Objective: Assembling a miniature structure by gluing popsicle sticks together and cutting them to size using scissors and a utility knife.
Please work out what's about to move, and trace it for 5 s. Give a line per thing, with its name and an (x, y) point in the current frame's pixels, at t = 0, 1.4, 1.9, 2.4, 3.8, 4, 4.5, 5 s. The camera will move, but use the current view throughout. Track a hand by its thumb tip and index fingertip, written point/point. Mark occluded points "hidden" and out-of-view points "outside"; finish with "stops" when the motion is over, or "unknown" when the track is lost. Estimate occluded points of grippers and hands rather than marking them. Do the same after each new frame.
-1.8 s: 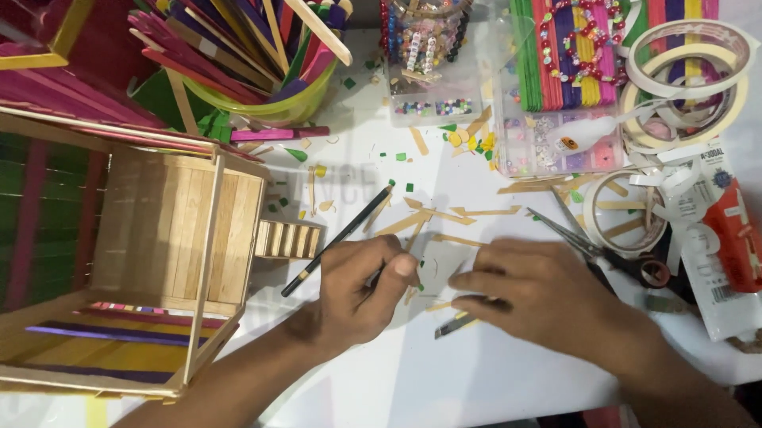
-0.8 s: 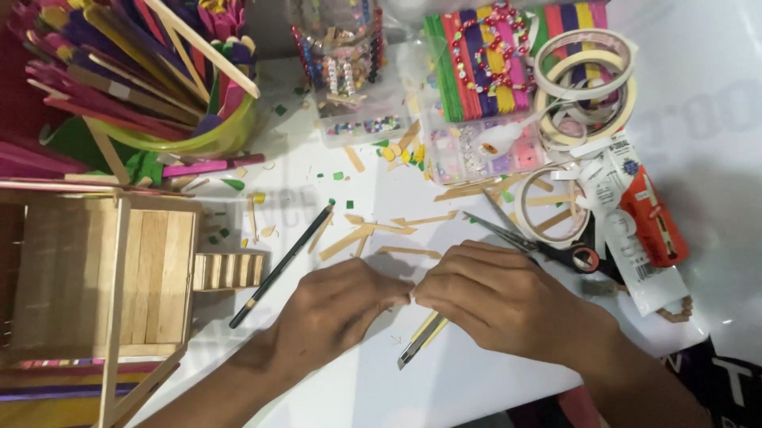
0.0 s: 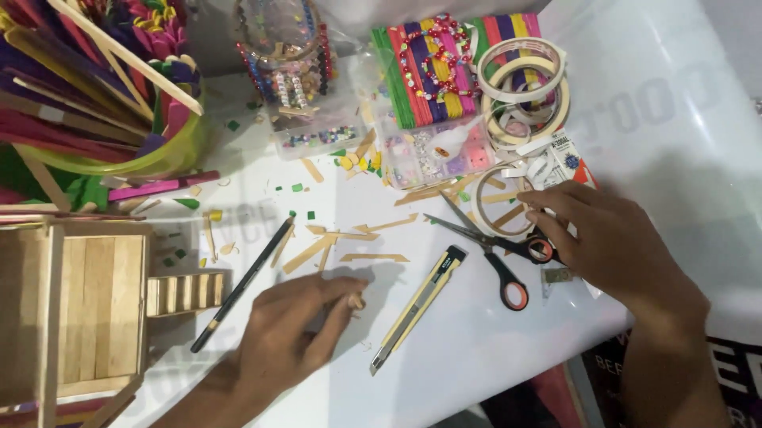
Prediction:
black and orange scissors: (491, 244) (491, 244) (491, 244) (491, 244) (491, 244) (491, 244) (488, 243) (535, 269)
narrow plain wooden strip: (426, 193) (426, 193) (426, 193) (422, 194) (404, 268) (372, 266) (355, 263) (338, 255)
short plain popsicle stick piece: hidden (532, 186) (498, 201) stops
small wooden offcut: (356, 302) (329, 307) (329, 307) (329, 307) hidden hidden hidden hidden
left hand: (348, 296)/(358, 288) (271, 363)/(282, 346) (261, 380)/(273, 370) (284, 388)/(309, 362) (390, 296)/(401, 287) (371, 292)/(383, 278) (351, 288)/(371, 264) (336, 282)/(349, 228)
right hand: (535, 214)/(523, 199) (552, 177)/(556, 164) (534, 207)/(515, 201) (443, 200)/(426, 197) (407, 271)/(401, 257) (471, 242)/(471, 219) (517, 293)/(507, 247) (576, 303)/(554, 262)

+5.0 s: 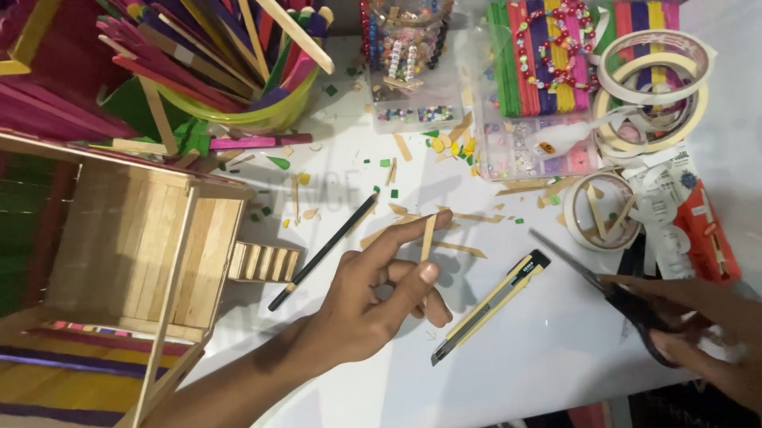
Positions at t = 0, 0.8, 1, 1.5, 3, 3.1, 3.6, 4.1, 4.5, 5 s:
black and orange scissors: (610, 289) (477, 276) (479, 281) (475, 288) (528, 262) (511, 267) (485, 274) (490, 268) (482, 279) (482, 289)
narrow plain wooden strip: (427, 241) (422, 256) (431, 272) (423, 280) (415, 250) (407, 242) (424, 237) (432, 235) (440, 233) (450, 244)
left hand: (431, 270)/(446, 216) (404, 259)/(419, 243) (417, 265)/(426, 258) (421, 268)/(433, 257) (400, 253)/(415, 231) (396, 246)/(403, 217) (409, 245)/(408, 236) (411, 246)/(419, 234) (415, 250)/(420, 241) (423, 259)/(424, 258)
right hand: (647, 332)/(628, 284) (485, 364)/(475, 264) (482, 364)/(470, 280) (482, 366)/(457, 282) (515, 331)/(511, 262) (502, 336)/(496, 256) (486, 342)/(479, 258) (490, 332)/(487, 258) (485, 353)/(470, 270) (492, 361)/(469, 267)

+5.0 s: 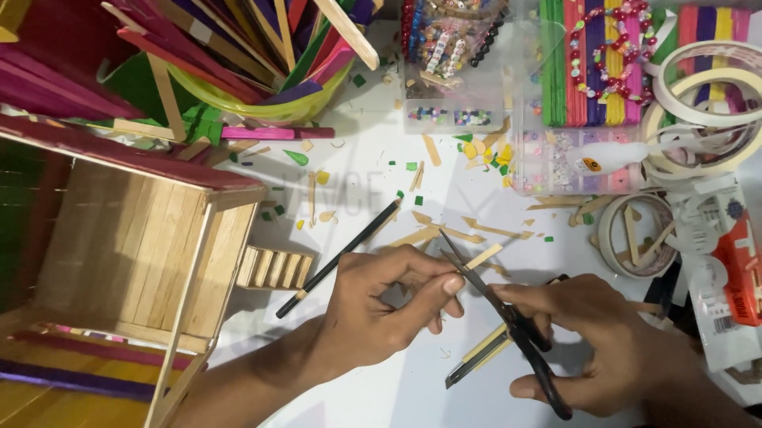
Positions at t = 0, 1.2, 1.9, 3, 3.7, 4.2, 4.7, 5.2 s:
black and orange scissors: (506, 311) (512, 314) (514, 334) (519, 300) (503, 309) (503, 309) (500, 301) (589, 265)
narrow plain wooden strip: (476, 260) (489, 270) (478, 293) (396, 243) (465, 275) (464, 273) (459, 275) (493, 297)
left hand: (456, 286)/(455, 282) (454, 297)/(431, 264) (468, 330)/(491, 266) (422, 254)/(422, 245) (465, 287)/(469, 267) (462, 285)/(469, 269) (459, 281)/(466, 266) (470, 305)/(482, 262)
right hand: (512, 390)/(496, 288) (518, 397)/(505, 290) (548, 395)/(491, 309) (521, 385)/(511, 273) (516, 406)/(496, 285) (512, 403)/(501, 286) (500, 390)/(504, 279) (531, 309)/(545, 277)

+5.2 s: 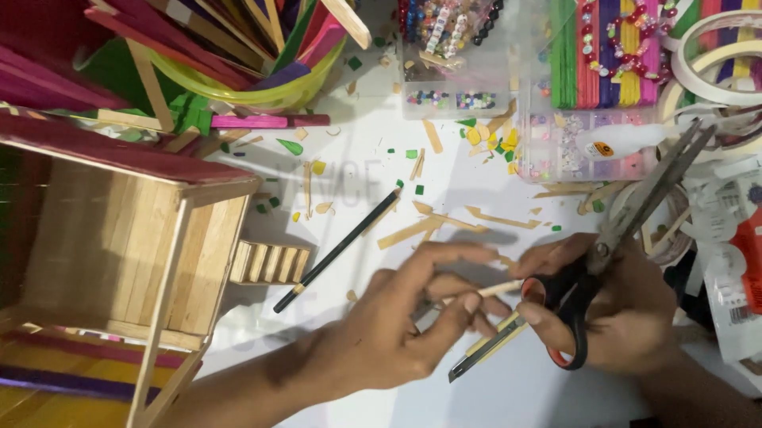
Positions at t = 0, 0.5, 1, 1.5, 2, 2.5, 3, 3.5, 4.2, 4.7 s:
black and orange scissors: (599, 256) (616, 251) (516, 304) (516, 307) (511, 319) (503, 319) (497, 322) (499, 318) (490, 333) (501, 340)
narrow plain wooden strip: (497, 290) (508, 275) (491, 253) (492, 251) (474, 261) (480, 260) (484, 270) (487, 264) (498, 291) (488, 335)
left hand: (472, 300)/(485, 254) (477, 293)/(471, 302) (454, 277)/(449, 281) (458, 276)/(455, 280) (466, 288)/(461, 276) (455, 274)/(457, 291) (461, 283)/(462, 301) (462, 278)/(459, 288) (468, 300)/(457, 321) (486, 332)/(472, 344)
right hand: (536, 302)/(551, 268) (541, 305)/(568, 240) (489, 376)/(494, 291) (495, 384)/(491, 300) (489, 393)/(477, 303) (482, 394)/(472, 306) (475, 399)/(474, 315) (473, 396)/(478, 314) outside/(488, 353) outside/(475, 337)

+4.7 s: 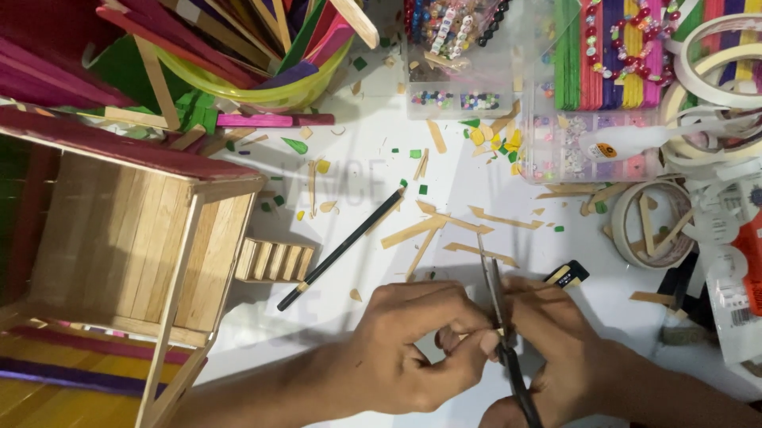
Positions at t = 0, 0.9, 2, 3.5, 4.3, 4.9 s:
black and orange scissors: (504, 339) (560, 236) (578, 235) stops
narrow plain wooden strip: (492, 334) (494, 333) (458, 272) (478, 271) (471, 267) (476, 279)
left hand: (489, 331)/(476, 343) (492, 339)/(496, 330) (449, 283)/(460, 273) (467, 285)/(477, 262) (467, 283)/(471, 266) (475, 286)/(480, 290)
right hand: outside/(477, 336) (610, 273)/(588, 213) (420, 117)/(385, 102) (474, 283)/(484, 256) (458, 278)/(477, 260) (462, 291)/(482, 262)

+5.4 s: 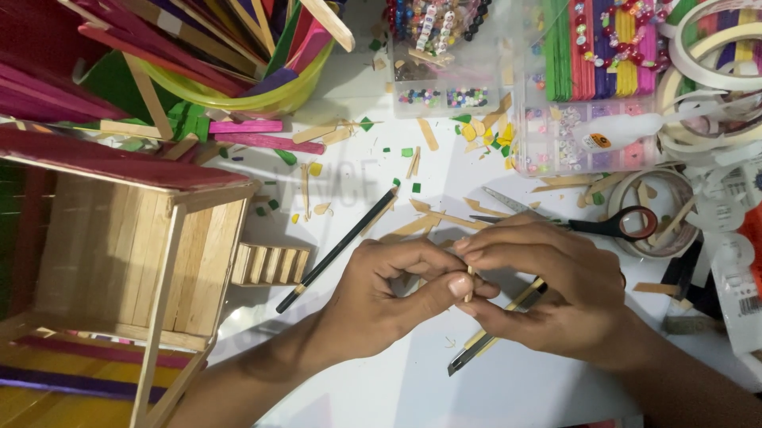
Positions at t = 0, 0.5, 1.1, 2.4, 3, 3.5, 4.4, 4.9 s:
yellow utility knife: (505, 317) (505, 317) (505, 317) (505, 317) (505, 317) (505, 317) (505, 317) (537, 346)
narrow plain wooden strip: (469, 284) (466, 278) (512, 299) (429, 341) stops
left hand: (468, 283)/(471, 290) (466, 281)/(466, 286) (484, 319)/(484, 306) (417, 295)/(401, 303) (403, 283)/(385, 297) (414, 227)/(423, 227) (523, 294)/(522, 289) (470, 284)/(453, 279)
right hand: (459, 295)/(474, 258) (457, 304)/(473, 255) (510, 329)/(514, 281) (507, 347)/(501, 345) (468, 338)/(442, 333) (534, 298)/(531, 292) (520, 295)/(535, 284) (563, 346)/(534, 344)

